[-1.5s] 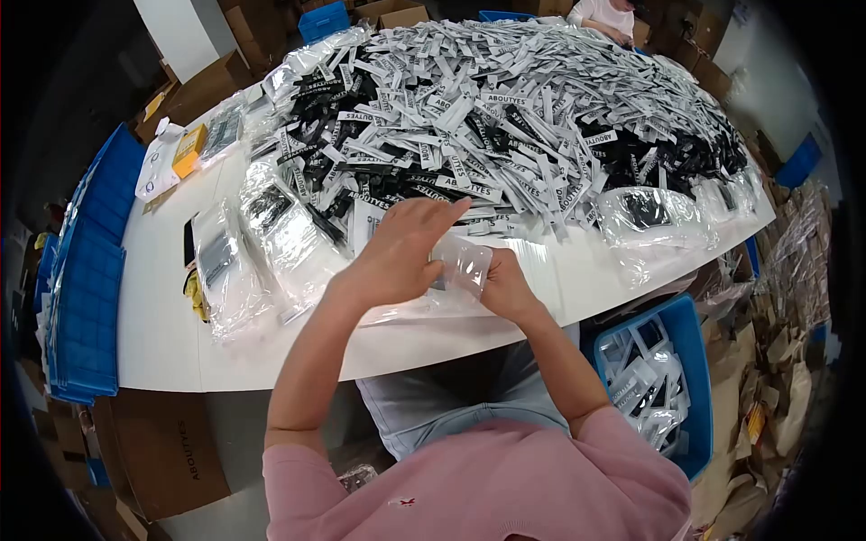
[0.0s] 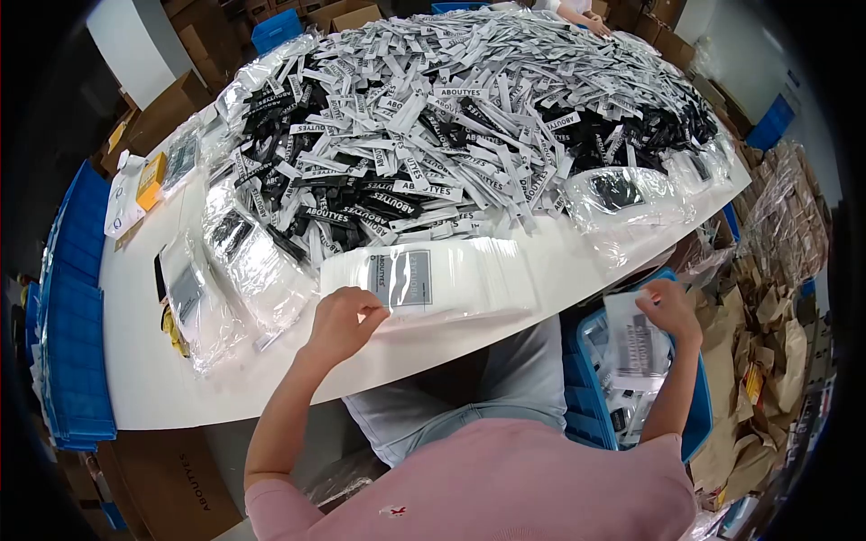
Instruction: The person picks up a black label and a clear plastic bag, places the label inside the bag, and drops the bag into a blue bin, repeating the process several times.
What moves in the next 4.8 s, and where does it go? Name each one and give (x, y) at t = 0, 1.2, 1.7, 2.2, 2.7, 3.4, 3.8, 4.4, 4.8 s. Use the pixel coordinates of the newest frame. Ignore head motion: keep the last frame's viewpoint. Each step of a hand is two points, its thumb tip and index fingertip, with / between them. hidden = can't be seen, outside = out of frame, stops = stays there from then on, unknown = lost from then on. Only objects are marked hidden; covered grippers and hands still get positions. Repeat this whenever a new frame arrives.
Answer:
clear plastic bag: (636, 338) (649, 366) stops
clear plastic bag: (403, 279) (403, 279) (414, 273) (431, 280) (443, 236) (399, 191) (413, 232) (414, 292) (397, 332)
black and white labels: hidden (400, 173) (541, 237) (472, 257) (420, 309) hidden hidden hidden (398, 346)
left hand: (388, 314)/(379, 311) (416, 318)/(414, 288) (406, 284)/(415, 265) (463, 308)/(458, 282) (421, 279)/(423, 258) (430, 271)/(458, 237) (426, 285)/(428, 236) (401, 278)/(428, 237) (425, 284)/(412, 294)
right hand: (640, 294)/(644, 290) (398, 183)/(406, 179) (528, 232)/(534, 246) (457, 277)/(468, 279) (437, 314)/(431, 291) (429, 259)/(420, 249) (431, 275)/(428, 267) (432, 290)/(425, 286) (429, 295)/(437, 303)

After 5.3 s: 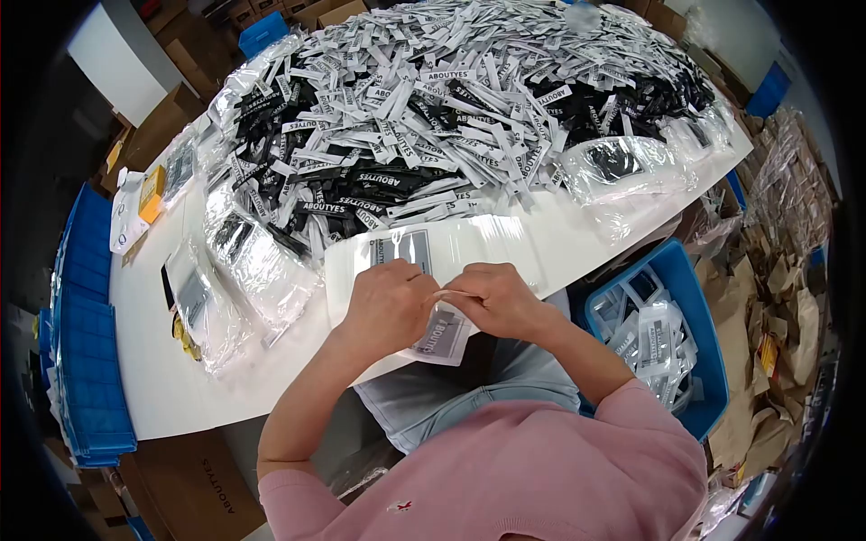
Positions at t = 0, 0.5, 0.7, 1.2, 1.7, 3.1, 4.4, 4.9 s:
clear plastic bag: (438, 331) (604, 340) (654, 339) stops
clear plastic bag: (403, 253) (403, 253) (403, 253) (403, 253) (398, 249) (442, 311) (401, 229) (396, 246)
black and white labels: hidden hidden hidden (356, 185) (447, 197) (476, 338) hidden (395, 248)
left hand: (434, 293)/(424, 299) (421, 297)/(415, 262) (422, 298)/(418, 272) (411, 306)/(404, 281) (379, 277)/(380, 267) (452, 343)/(457, 333) (445, 293)/(456, 250) (457, 300)/(474, 248)
right hand: (449, 300)/(450, 295) (568, 234)/(568, 225) (417, 210)/(413, 202) (348, 199)/(364, 189) (415, 199)/(418, 205) (466, 355)/(465, 338) (440, 278)/(434, 263) (456, 265)/(450, 264)

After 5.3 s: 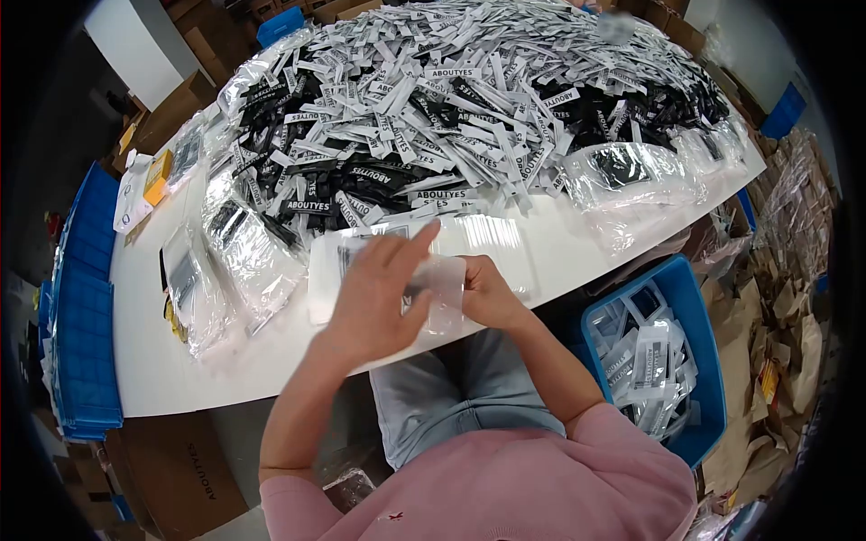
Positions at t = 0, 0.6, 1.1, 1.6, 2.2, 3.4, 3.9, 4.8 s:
clear plastic bag: (430, 291) (404, 363) (443, 353) (642, 349) stops
black and white labels: (387, 292) (408, 369) hidden hidden hidden hidden hidden hidden
clear plastic bag: (383, 259) (383, 259) (383, 259) (383, 259) (383, 259) (385, 259) (395, 265) (452, 209)
black and white labels: hidden hidden hidden hidden (407, 169) (480, 295) (480, 234) (421, 279)
left hand: (419, 286)/(438, 219) (420, 305)/(409, 314) (428, 331)/(428, 328) (400, 305)/(390, 257) (417, 300)/(415, 270) (393, 286)/(407, 261) (423, 310)/(434, 283) (407, 263)/(418, 226)
right hand: (432, 291)/(420, 283) (429, 322)/(435, 321) (456, 333)/(454, 326) (623, 247)/(625, 238) (400, 177)/(408, 177) (452, 300)/(464, 304) (454, 261)/(457, 268) (432, 275)/(434, 259)

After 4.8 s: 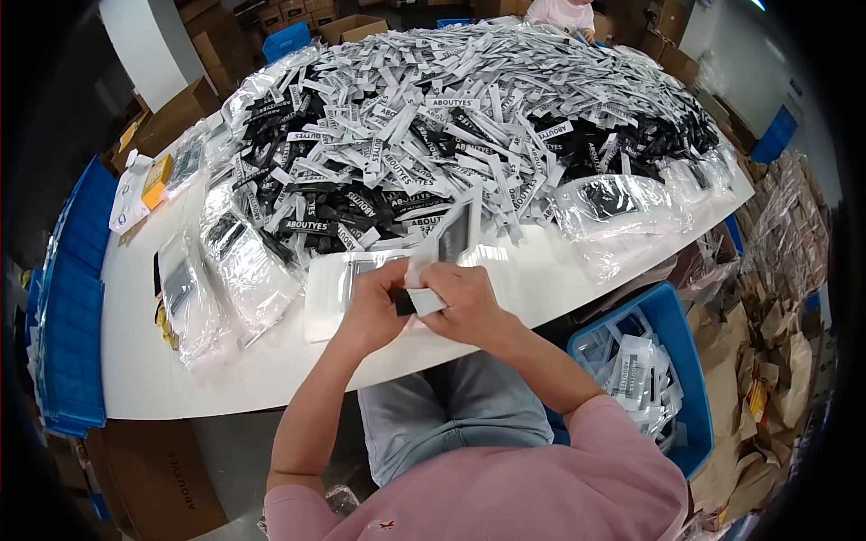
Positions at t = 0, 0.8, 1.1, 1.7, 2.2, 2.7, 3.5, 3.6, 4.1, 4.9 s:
clear plastic bag: (449, 237) (387, 242) (371, 270) (383, 348) (415, 370) (624, 374) stops
black and white labels: (417, 302) (397, 258) (368, 265) (377, 354) hidden hidden hidden hidden hidden hidden
black and white labels: hidden hidden hidden hidden hidden hidden (400, 175) (371, 178) (411, 193) (454, 277)
left hand: (403, 286)/(416, 251) (411, 301)/(425, 255) (438, 327)/(438, 263) (408, 300)/(392, 307) (416, 334)/(417, 329) (387, 335)/(388, 293) (395, 330)/(397, 297) (393, 330)/(396, 297) (399, 328)/(394, 299) (403, 340)/(423, 315)
right hand: (427, 298)/(430, 283) (417, 285)/(415, 277) (428, 290)/(424, 284) (428, 301)/(429, 302) (435, 338)/(434, 333) (606, 287)/(609, 277) (405, 189)/(407, 187) (366, 187)/(368, 190) (392, 179)/(403, 194) (431, 293)/(441, 309)

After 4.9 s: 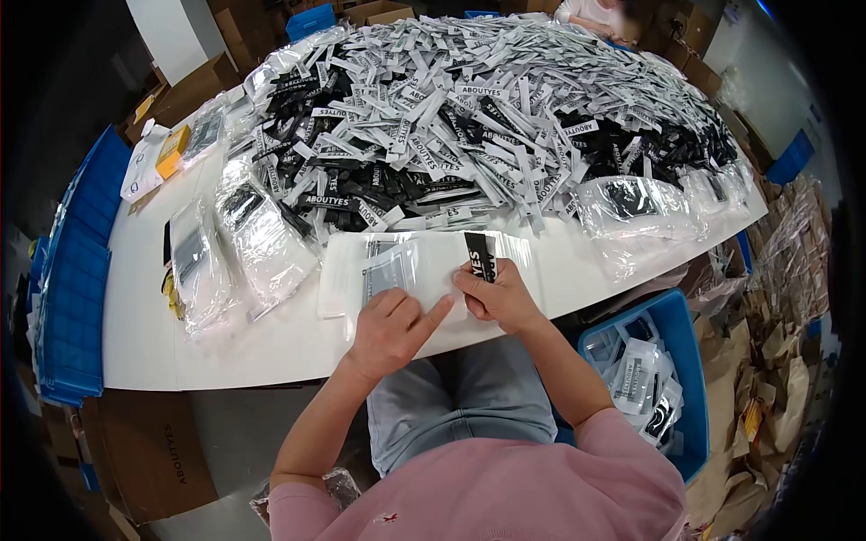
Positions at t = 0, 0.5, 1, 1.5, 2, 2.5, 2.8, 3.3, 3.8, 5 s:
clear plastic bag: (399, 277) (410, 262) (408, 224) (393, 198) (385, 236) (396, 298) (409, 340) (457, 341) hidden hidden
black and white labels: (480, 260) (440, 291) (443, 255) (420, 260) (378, 239) (381, 313) (405, 346) hidden hidden hidden
clear plastic bag: hidden hidden hidden hidden hidden hidden (403, 258) (403, 258) (403, 258) (383, 260)
left hand: (423, 321)/(447, 296) (422, 303)/(434, 291) (389, 264)/(406, 219) (401, 267)/(398, 206) (443, 301)/(457, 237) (402, 267)/(401, 262) (429, 284)/(418, 291) (448, 312)/(446, 308) (430, 302)/(434, 267) (409, 303)/(411, 278)
right hand: (456, 274)/(465, 291) (433, 303)/(441, 289) (437, 269)/(450, 253) (413, 275)/(406, 263) (442, 261)/(439, 258) (451, 265)/(448, 275) (438, 295)/(445, 292) (472, 315)/(474, 312) (599, 275)/(599, 268) (453, 172)/(456, 164)

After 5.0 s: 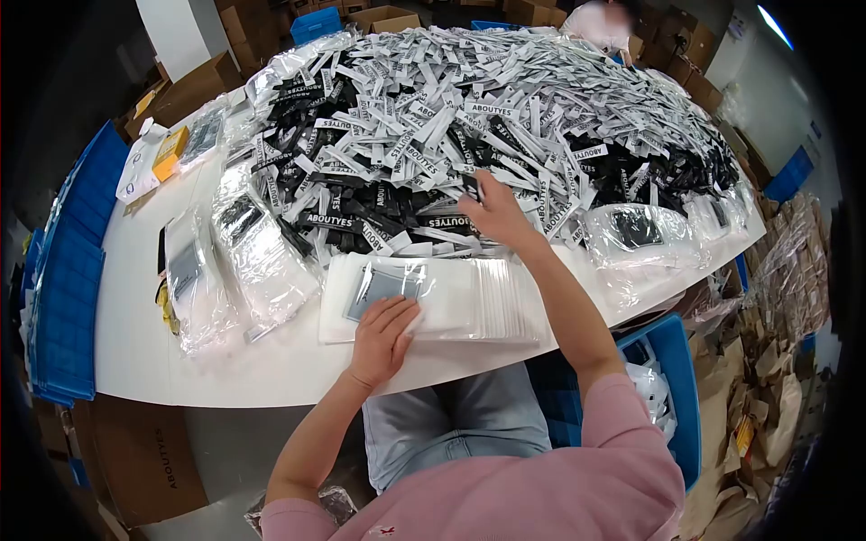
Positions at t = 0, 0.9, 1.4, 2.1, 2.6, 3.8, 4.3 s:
clear plastic bag: (390, 291) (433, 305) (443, 292) (480, 280) (427, 227) (438, 296) (415, 384)
black and white labels: (472, 187) (493, 307) (454, 328) (437, 348) hidden hidden (407, 385)
left hand: (415, 334)/(418, 308) (460, 349)/(456, 321) (443, 341)/(453, 327) (443, 329)/(446, 304) (433, 308)/(468, 277) (428, 326)/(461, 265) (443, 323)/(425, 328)
right hand: (463, 199)/(467, 190) (467, 322)/(472, 327) (453, 335)/(453, 313) (443, 346)/(451, 330) (436, 295)/(424, 274) (446, 317)/(438, 310) (450, 330)/(446, 325)

